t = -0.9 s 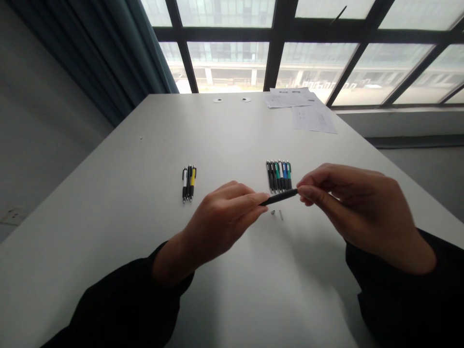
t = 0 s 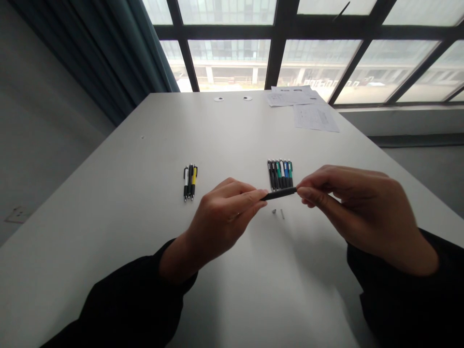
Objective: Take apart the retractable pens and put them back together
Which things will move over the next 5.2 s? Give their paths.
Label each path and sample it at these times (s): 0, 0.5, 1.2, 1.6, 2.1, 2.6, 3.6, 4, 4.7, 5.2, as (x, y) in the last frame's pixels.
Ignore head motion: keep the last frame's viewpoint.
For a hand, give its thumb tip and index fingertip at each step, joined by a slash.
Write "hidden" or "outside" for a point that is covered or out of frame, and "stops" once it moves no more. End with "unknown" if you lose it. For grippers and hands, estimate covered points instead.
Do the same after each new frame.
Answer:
black retractable pen: (267, 197) (266, 184) (269, 193) (276, 214) (279, 215) (274, 211) (277, 218) (276, 217) (274, 216) (271, 214)
small pen spring: (283, 214) (283, 214) (300, 203) (313, 196) (307, 196) (290, 196) hidden hidden hidden hidden
silver pen tip cone: (274, 212) (274, 212) (274, 212) hidden hidden hidden (317, 197) (309, 201) hidden hidden
left hand: (264, 205)/(272, 196) (264, 198)/(266, 189) (268, 208)/(272, 195) (275, 224)/(282, 216) (277, 225)/(285, 217) (271, 222)/(279, 214) (273, 227)/(283, 218) (268, 226)/(284, 219) (266, 222)/(282, 217) (266, 220)/(279, 213)
right hand: (301, 191)/(303, 197) (286, 208)/(291, 213) (293, 213)/(296, 217) (305, 199)/(308, 200) (301, 199)/(301, 198) (289, 201)/(282, 196) (316, 208)/(312, 196) (310, 211)/(305, 201) (304, 210)/(299, 206) (300, 205)/(307, 211)

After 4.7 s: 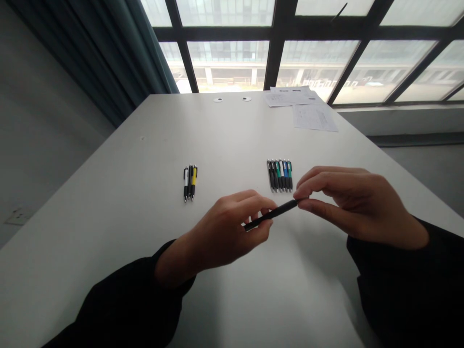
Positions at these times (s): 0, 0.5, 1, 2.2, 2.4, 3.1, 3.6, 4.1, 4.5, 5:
black retractable pen: (272, 214) (271, 211) (269, 208) (260, 197) (259, 199) (252, 186) (265, 176) stops
left hand: (264, 220)/(280, 215) (265, 218)/(276, 211) (261, 216)/(272, 209) (257, 211)/(264, 157) (257, 210)/(263, 157) (255, 179)/(233, 151) (256, 183)/(254, 183) (257, 184)/(255, 186) stops
right hand: (301, 208)/(296, 204) (297, 202)/(304, 208) (292, 202)/(306, 215) (254, 240)/(259, 251) (254, 240)/(261, 252) (259, 207)/(265, 218) (268, 179)/(271, 189) stops

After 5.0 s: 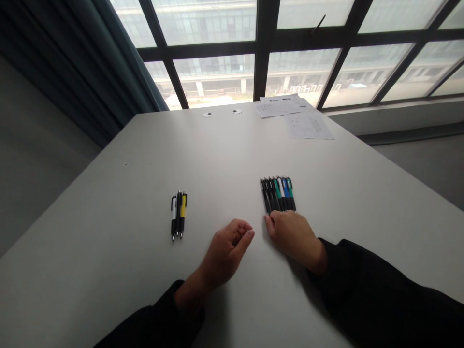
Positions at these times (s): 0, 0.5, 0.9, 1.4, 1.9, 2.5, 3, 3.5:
yellow retractable pen: (183, 215) (183, 215) (183, 215) (183, 208) (193, 212) (241, 253) (252, 230) (268, 236)
left hand: (254, 232)/(252, 234) (254, 233)/(252, 237) (247, 232)/(246, 232) (183, 213)/(176, 213) (192, 218)/(186, 224) (223, 291)/(214, 295) unknown
right hand: (268, 216)/(274, 226) (267, 216)/(273, 228) (267, 219)/(273, 232) (266, 223)/(273, 237) (267, 225)/(274, 239) (288, 293)/(280, 279) unknown

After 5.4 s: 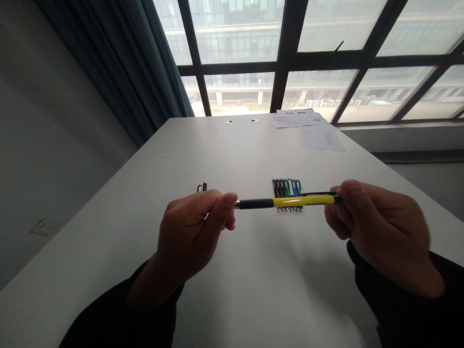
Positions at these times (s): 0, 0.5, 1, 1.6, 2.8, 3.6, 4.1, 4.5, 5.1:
yellow retractable pen: (287, 201) (287, 206) (285, 205) (273, 197) (270, 224) (271, 226) (272, 229) (271, 225) (270, 214)
thin ink refill: hidden hidden hidden hidden hidden hidden hidden (277, 225) (275, 212)
silver pen tip cone: hidden hidden hidden (229, 193) (281, 222) (279, 225) (279, 229) (287, 223) (285, 234)
left hand: (231, 197)/(230, 228) (232, 199)/(226, 236) (230, 194)/(226, 234) (225, 186)/(234, 193) (272, 234)/(273, 223) (272, 236)/(274, 229) (273, 237)/(267, 238) (269, 233)/(273, 224) (265, 222)/(272, 214)

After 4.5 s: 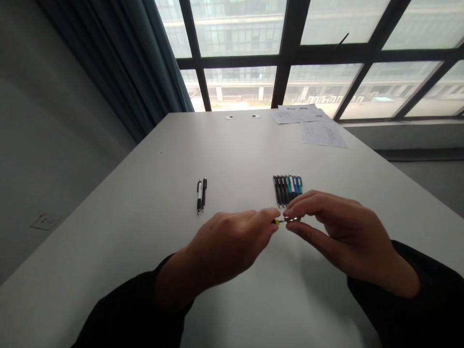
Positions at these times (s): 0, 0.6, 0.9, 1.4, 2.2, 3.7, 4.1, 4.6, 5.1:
yellow retractable pen: (274, 221) (273, 209) (272, 211) (278, 224) (262, 232) (259, 262) (269, 260) (273, 258) (273, 258)
thin ink refill: (281, 221) (278, 207) (278, 209) (287, 221) (279, 222) (316, 222) (309, 239) stops
silver pen tip cone: (291, 219) (287, 230) (285, 234) stops
left hand: (273, 230)/(276, 221) (269, 218)/(276, 210) (271, 220)/(278, 214) (275, 233)/(285, 224) (265, 228)/(264, 235) (278, 226)/(272, 235) (275, 226)/(270, 227) (270, 224)/(265, 225) (269, 234)/(260, 240)
right hand: (291, 227)/(289, 222) (290, 235)/(290, 240) (286, 234)/(282, 224) (296, 223)/(297, 224) (297, 233)/(304, 246) (311, 211)/(318, 218) (305, 230)/(315, 237) (330, 232)/(338, 249) (322, 225)/(330, 239)

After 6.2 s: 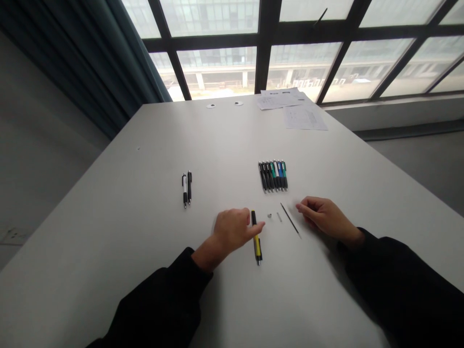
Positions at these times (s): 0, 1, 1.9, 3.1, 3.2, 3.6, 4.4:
yellow retractable pen: (257, 239) (244, 211) (251, 220) (247, 215) (246, 213) (246, 213) (247, 217)
thin ink refill: (290, 219) (299, 217) (284, 182) hidden hidden hidden hidden
small pen spring: (279, 217) (279, 217) (279, 217) (279, 217) (279, 216) (276, 211) (269, 198)
left hand: (262, 222)/(245, 225) (243, 200)/(247, 203) (248, 222)/(256, 218) (245, 216)/(250, 212) (243, 216)/(249, 211) (244, 216)/(250, 211) (244, 219)/(250, 216)
right hand: (296, 206)/(304, 216) (304, 220)/(305, 227) (274, 185)/(273, 188) (255, 201)/(255, 203) (256, 201)/(254, 195) (274, 213)/(278, 215) (259, 195)/(261, 194)

